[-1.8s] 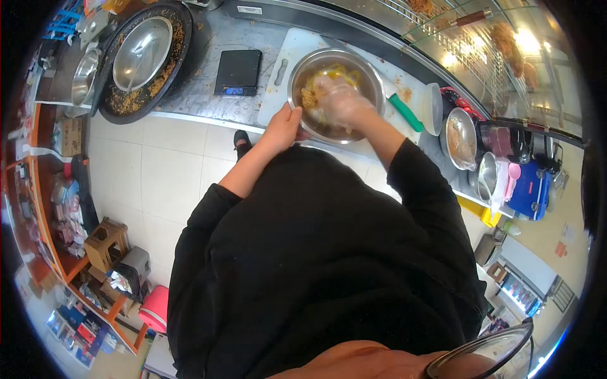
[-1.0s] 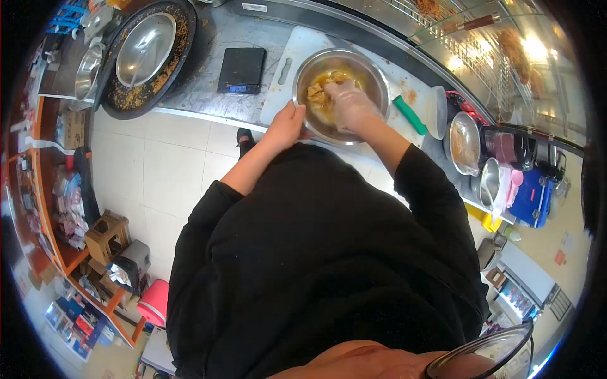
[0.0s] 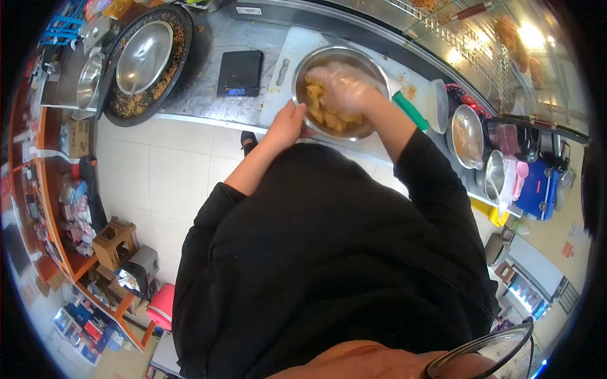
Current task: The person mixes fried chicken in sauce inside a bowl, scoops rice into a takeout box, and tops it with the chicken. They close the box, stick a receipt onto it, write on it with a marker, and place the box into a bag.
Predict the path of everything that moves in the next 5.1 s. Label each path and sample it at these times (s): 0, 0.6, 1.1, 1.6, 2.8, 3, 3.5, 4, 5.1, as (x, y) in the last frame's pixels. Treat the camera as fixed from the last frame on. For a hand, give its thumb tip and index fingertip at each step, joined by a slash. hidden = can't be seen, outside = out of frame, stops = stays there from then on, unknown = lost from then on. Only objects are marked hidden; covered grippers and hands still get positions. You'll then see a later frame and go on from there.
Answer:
sauced fried chicken pieces: (327, 106) (325, 98) (314, 90) (328, 94) (330, 100) (328, 99) (330, 101) (330, 113) (327, 94)
right hand: (327, 95)/(316, 77) (335, 108)/(333, 88) (322, 106)/(310, 82) (348, 113)/(330, 87) (333, 113)/(319, 100) (338, 116)/(327, 87) (327, 85)/(327, 78) (321, 100)/(319, 95) (337, 102)/(323, 81)

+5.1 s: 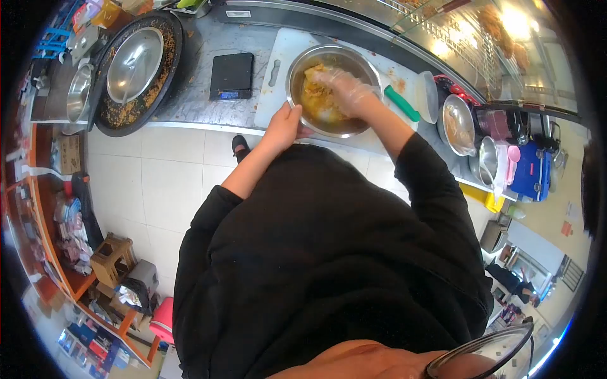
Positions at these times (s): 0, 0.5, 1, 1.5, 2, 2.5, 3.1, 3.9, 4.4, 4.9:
sauced fried chicken pieces: (320, 92) (319, 95) (321, 100) (328, 102) stops
red and white takeout box: hidden hidden hidden hidden hidden hidden hidden hidden (398, 203) (455, 222)
left hand: (300, 106)/(302, 106) (299, 107)/(302, 108) (300, 105)/(302, 105) (294, 104)/(287, 105) (274, 120)/(278, 130) (318, 222)/(315, 219) (374, 143)/(369, 137) (355, 141)/(353, 138) (390, 217)/(392, 212) (429, 236)/(442, 187)
right hand: (330, 99)/(315, 79) (328, 108)/(318, 78) (335, 106)/(325, 89) (321, 102)/(323, 87) (396, 160)/(392, 153) (346, 246)/(347, 241) (368, 172)/(364, 170) (366, 137)/(374, 137) (380, 208)/(374, 202) (411, 187)/(405, 177)

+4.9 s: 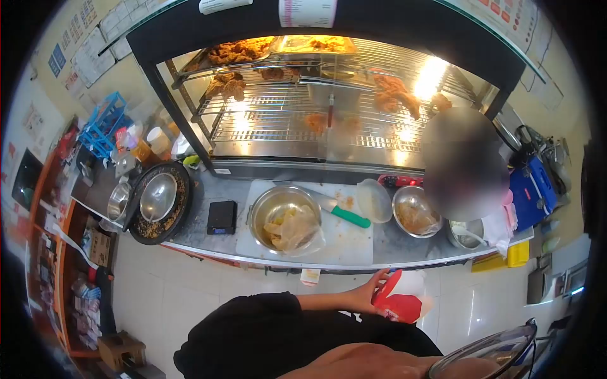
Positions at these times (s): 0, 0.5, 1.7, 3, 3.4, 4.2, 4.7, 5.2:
red and white takeout box: (401, 296) (398, 272) (435, 290) (501, 214) stops
pink plastic scoop: (508, 198) (508, 198) (508, 198) (508, 198) (505, 197) (547, 207) (545, 233) (567, 221)
translucent white wrapper sheet: (499, 227) (499, 227) (499, 227) (463, 237) (466, 226) stops
left hand: (385, 319)/(392, 271) (392, 291)/(384, 249) (425, 308)/(429, 270) (483, 216)/(480, 209) (514, 184)/(512, 179) (535, 149)/(531, 134) stops
right hand: (372, 284)/(371, 278) (384, 285)/(381, 280) (482, 312)/(489, 291) (502, 231)/(511, 214) (506, 214)/(508, 213) (545, 220)/(546, 214) (540, 253)/(546, 245) (559, 231)/(558, 230)

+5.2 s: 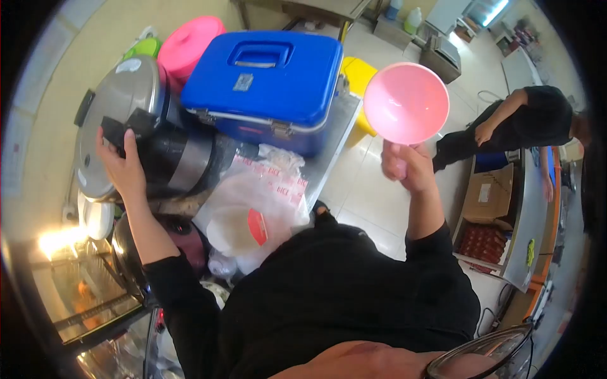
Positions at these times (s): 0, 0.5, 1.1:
pink plastic scoop: (406, 105) (230, 68) hidden
large silver rice cooker lid: (116, 123) (85, 127) hidden
left hand: (129, 131)/(102, 126) (92, 115)/(54, 112) unknown
right hand: (393, 144)/(388, 137) (273, 71)/(261, 53) unknown

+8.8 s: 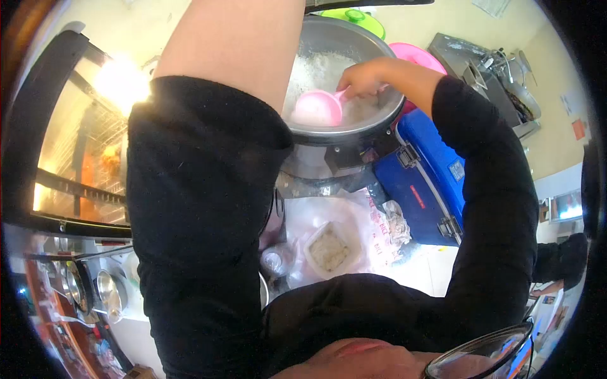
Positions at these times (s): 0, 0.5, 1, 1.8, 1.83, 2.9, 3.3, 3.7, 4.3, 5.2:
red and white takeout box: (330, 247) (330, 247) (330, 247) (327, 247) (325, 243) outside outside outside (104, 332) (102, 305)
pink plastic scoop: hidden (364, 50) (365, 112) (356, 226) (363, 219) (353, 228) stops
large silver rice cooker lid: hidden outside hidden hidden hidden (318, 54) (318, 54) (318, 54) hidden hidden
portion of white rice: (329, 251) (329, 251) (329, 251) (324, 248) (322, 244) outside outside outside (107, 329) (105, 309)

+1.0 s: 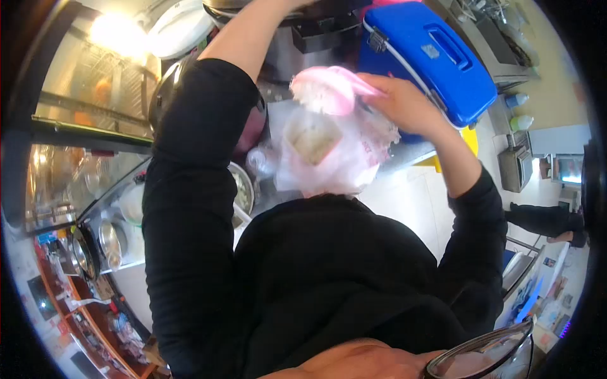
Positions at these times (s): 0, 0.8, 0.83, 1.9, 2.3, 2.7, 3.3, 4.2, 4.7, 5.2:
sauced fried chicken pieces: hidden hidden hidden (116, 244) (116, 244) (116, 244) (116, 244) (112, 246) (90, 249) (87, 274)
red and white takeout box: (314, 136) (309, 137) (308, 136) (227, 324) (194, 345) (156, 336) (110, 289) (106, 261) stops
pink plastic scoop: (325, 1) (329, 97) (336, 90) (337, 122) stops
portion of white rice: (313, 143) (307, 140) (306, 138) (230, 317) (197, 342) (157, 332) (112, 286) (109, 265) stops

